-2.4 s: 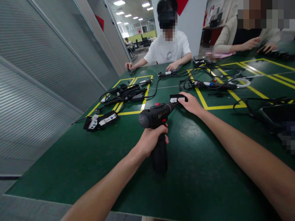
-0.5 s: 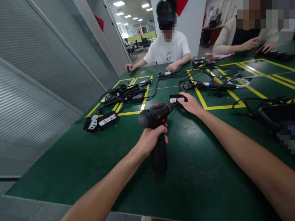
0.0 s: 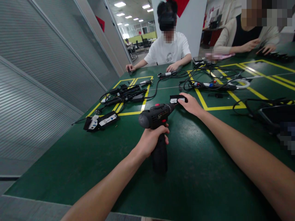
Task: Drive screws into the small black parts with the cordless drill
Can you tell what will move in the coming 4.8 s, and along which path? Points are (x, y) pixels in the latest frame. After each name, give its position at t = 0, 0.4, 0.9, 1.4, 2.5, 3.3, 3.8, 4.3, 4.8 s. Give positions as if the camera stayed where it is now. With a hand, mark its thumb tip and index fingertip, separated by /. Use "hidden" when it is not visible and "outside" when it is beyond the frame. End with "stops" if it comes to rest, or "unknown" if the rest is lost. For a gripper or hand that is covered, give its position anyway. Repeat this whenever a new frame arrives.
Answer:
black cordless drill: (157, 126) (158, 127) (156, 129) (178, 140) (184, 151) stops
left hand: (169, 128)/(169, 127) (169, 128)/(169, 127) (170, 131)/(170, 128) (178, 145)/(175, 129) (180, 152)/(182, 132) (178, 108)/(179, 101) (177, 107)/(178, 102) (179, 107)/(179, 98) (174, 105)/(175, 102)
right hand: (179, 100)/(179, 94) (179, 101)/(179, 94) (179, 101)/(179, 94) (185, 93)/(182, 92) (184, 98)/(182, 96) (184, 98)/(182, 96) (186, 84)/(181, 85) (176, 91)/(174, 97) unknown

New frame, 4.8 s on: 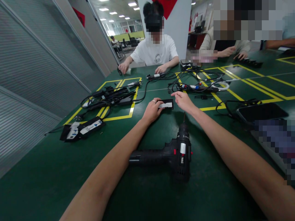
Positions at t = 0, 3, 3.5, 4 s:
small black part with white label: (165, 104) hidden hidden (33, 181)

